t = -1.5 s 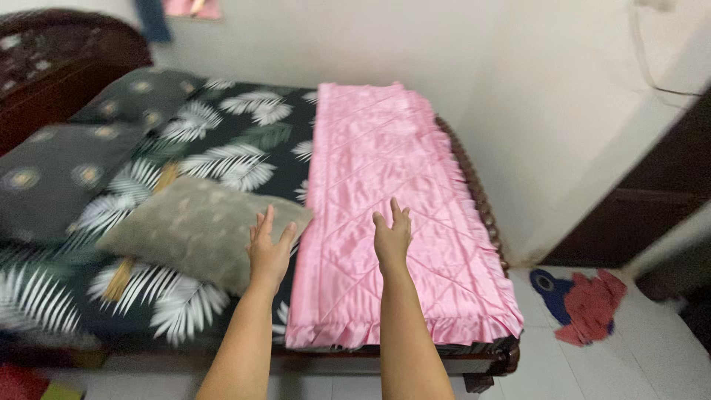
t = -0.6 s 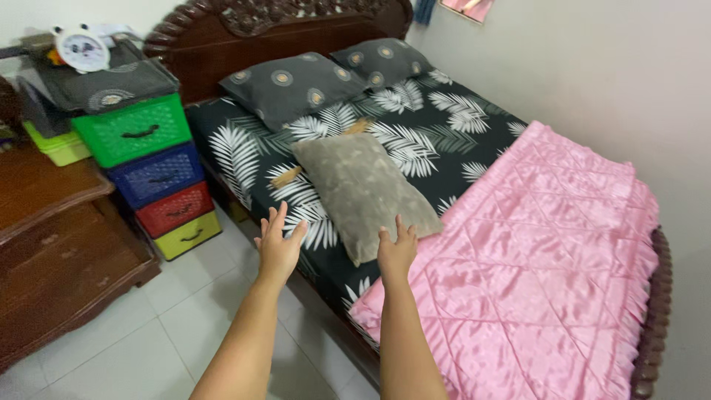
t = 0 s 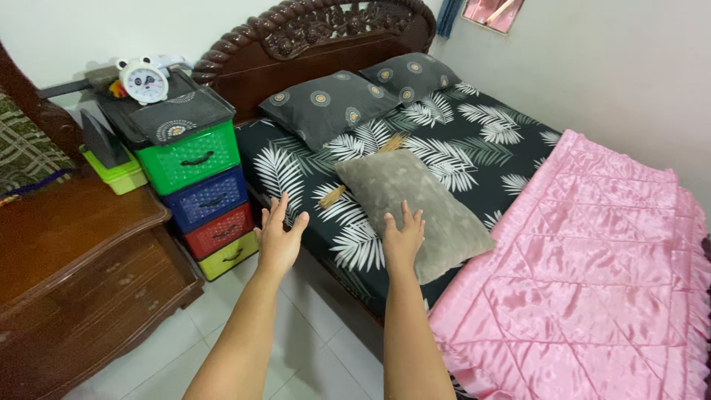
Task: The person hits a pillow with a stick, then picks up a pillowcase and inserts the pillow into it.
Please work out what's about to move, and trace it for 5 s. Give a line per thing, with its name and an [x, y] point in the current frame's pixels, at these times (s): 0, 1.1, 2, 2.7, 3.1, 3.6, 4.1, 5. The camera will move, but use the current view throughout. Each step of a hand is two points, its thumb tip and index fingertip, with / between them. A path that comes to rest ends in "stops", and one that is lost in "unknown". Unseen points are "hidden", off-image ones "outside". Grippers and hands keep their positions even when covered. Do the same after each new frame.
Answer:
straw stick broom: [361, 171] [361, 171] [365, 161] [340, 149] [389, 182] [461, 236] [480, 230] [423, 203]
gray-green plush pillow: [413, 211] [413, 211] [413, 211] [413, 211] [413, 211] [413, 211] [390, 206] [404, 213]
left hand: [306, 216]/[284, 194] [263, 157]/[246, 150] [271, 171]/[258, 167] [281, 162]/[271, 156] [293, 171]/[290, 167] [345, 188]/[337, 182] [358, 196]/[349, 206] [346, 178]/[346, 180]
right hand: [387, 216]/[405, 201] [320, 163]/[325, 162] [321, 185]/[337, 186] [315, 158]/[316, 162] [340, 196]/[343, 201] [403, 245]/[415, 255] [431, 247]/[442, 251] [404, 219]/[405, 233]

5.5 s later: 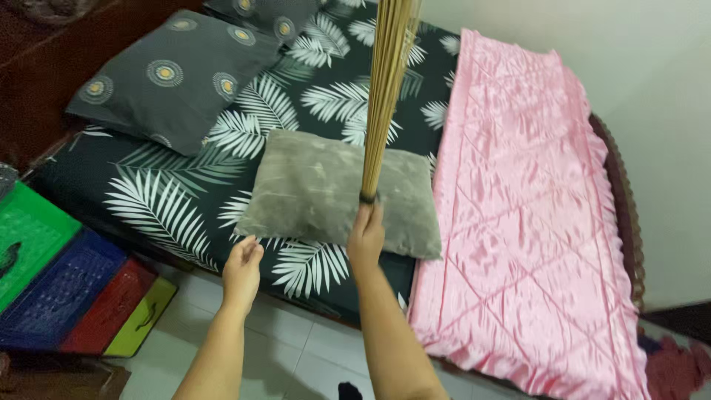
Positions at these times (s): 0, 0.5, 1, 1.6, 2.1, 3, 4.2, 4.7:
straw stick broom: [378, 122] [361, 141] [337, 231] [381, 160] [405, 149] [495, 144] [421, 228] [429, 238]
left hand: [257, 247]/[254, 238] [267, 222]/[258, 214] [275, 272]/[262, 264] [279, 263]/[267, 253] [308, 252]/[299, 241] [333, 254]/[327, 242] [357, 246]/[346, 232] [354, 248]/[344, 235]
right hand: [363, 213]/[365, 206] [370, 195]/[365, 214] [351, 275]/[354, 280] [379, 244]/[377, 240] [403, 222]/[395, 232] [440, 225]/[440, 221] [423, 253]/[420, 265] [423, 282]/[425, 291]

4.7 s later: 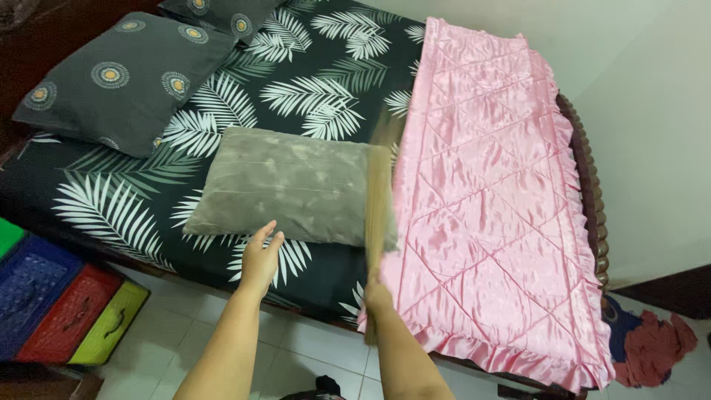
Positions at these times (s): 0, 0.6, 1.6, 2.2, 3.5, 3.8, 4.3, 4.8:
straw stick broom: [377, 222] [432, 128] [330, 230] [333, 83] [258, 194] [260, 92] [233, 196] [207, 183]
left hand: [282, 234]/[275, 222] [265, 237]/[259, 225] [242, 250]/[236, 238] [211, 190]/[176, 171] [145, 221]/[114, 195] [148, 218]/[122, 192] [110, 212]/[90, 183] [99, 216]/[85, 187]
right hand: [371, 267]/[375, 276] [387, 206]/[382, 209] [334, 258]/[339, 273] [320, 158]/[324, 155] [259, 220]/[262, 238] [239, 177]/[242, 178] [233, 221]/[230, 240] [199, 239]/[210, 244]

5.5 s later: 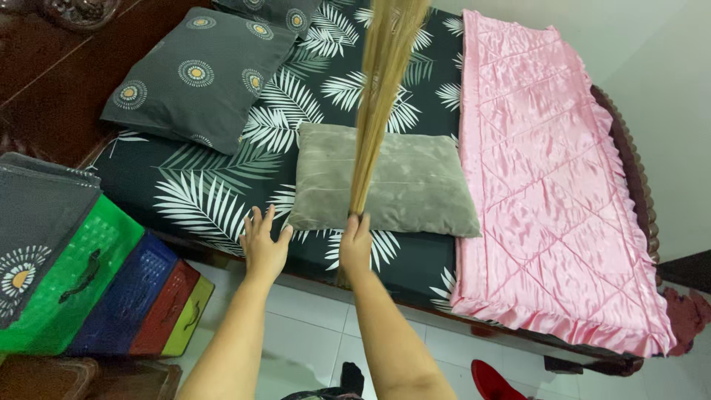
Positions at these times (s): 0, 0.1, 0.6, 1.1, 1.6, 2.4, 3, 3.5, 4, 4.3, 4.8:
straw stick broom: [370, 139] [334, 193] [367, 128] [362, 222] [445, 128] [487, 138] [424, 194] [412, 225] [504, 147] [447, 228] [508, 152]
left hand: [291, 228]/[272, 205] [291, 231]/[273, 208] [301, 228]/[281, 204] [313, 224]/[294, 199] [329, 221]/[313, 196] [344, 228]/[331, 201] [352, 226]/[339, 202] [361, 224]/[348, 199] [395, 225]/[384, 200] [406, 230]/[394, 206] [413, 225]/[397, 206]
right hand: [353, 218]/[355, 216] [350, 246]/[352, 248] [372, 191]/[368, 197] [372, 263]/[373, 279] [410, 201]/[405, 202] [437, 214]/[445, 211] [422, 237]/[449, 226] [407, 277]/[416, 261] [476, 214]/[491, 197] [445, 278]/[453, 264] [491, 216]/[503, 200]

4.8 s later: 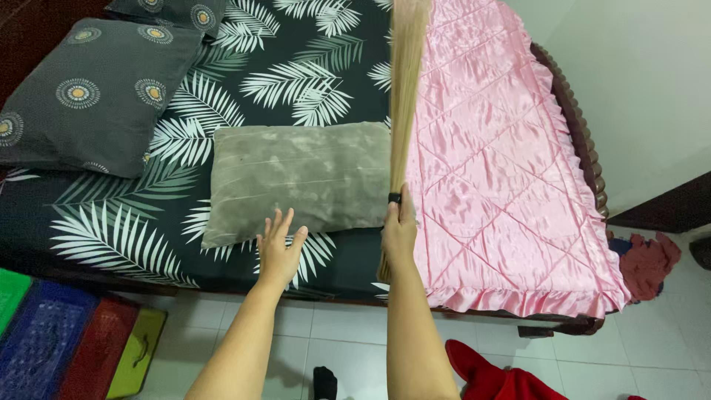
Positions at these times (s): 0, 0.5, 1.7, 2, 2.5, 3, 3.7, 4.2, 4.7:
straw stick broom: [401, 133] [377, 218] [359, 112] [311, 215] [286, 110] [262, 205] [224, 213] [227, 129] [268, 201]
left hand: [306, 229]/[292, 209] [296, 234]/[278, 213] [255, 230]/[234, 207] [235, 231]/[215, 208] [192, 221]/[173, 199] [165, 221]/[151, 201] [154, 221]/[143, 200] [158, 212]/[148, 191] [207, 211]/[191, 191]
right hand: [392, 206]/[406, 186] [376, 267]/[385, 253] [339, 204]/[357, 181] [317, 263]/[327, 246] [276, 191]/[293, 168] [265, 256]/[279, 238] [232, 264]/[244, 244] [226, 207]/[241, 184] [284, 252]/[291, 236]

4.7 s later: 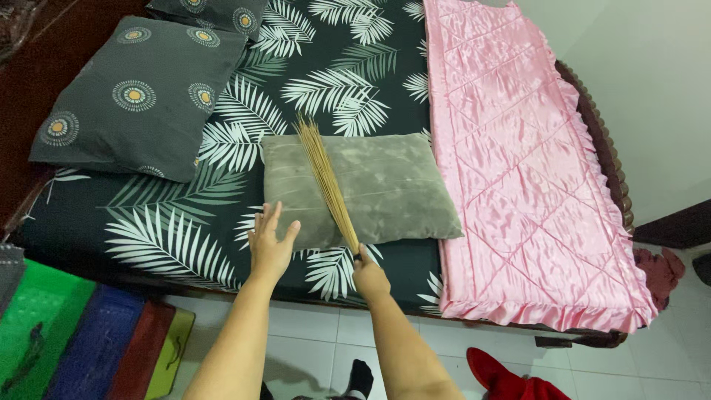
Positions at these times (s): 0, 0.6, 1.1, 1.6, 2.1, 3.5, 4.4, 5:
straw stick broom: [340, 211] [367, 177] [424, 135] [396, 218] [496, 116] [447, 186] [494, 162] [428, 205]
left hand: [299, 224]/[280, 203] [347, 221]/[325, 199] [369, 218]/[349, 195] [381, 213]/[362, 191] [388, 213]/[371, 190] [405, 213]/[388, 189] [402, 219]/[385, 196] [353, 218]/[334, 196]
right hand: [358, 263]/[361, 246] [393, 252]/[395, 233] [424, 210]/[432, 189] [413, 271]/[417, 256] [469, 191]/[490, 173] [452, 226]/[458, 210] [477, 218]/[487, 204] [426, 243]/[434, 233]

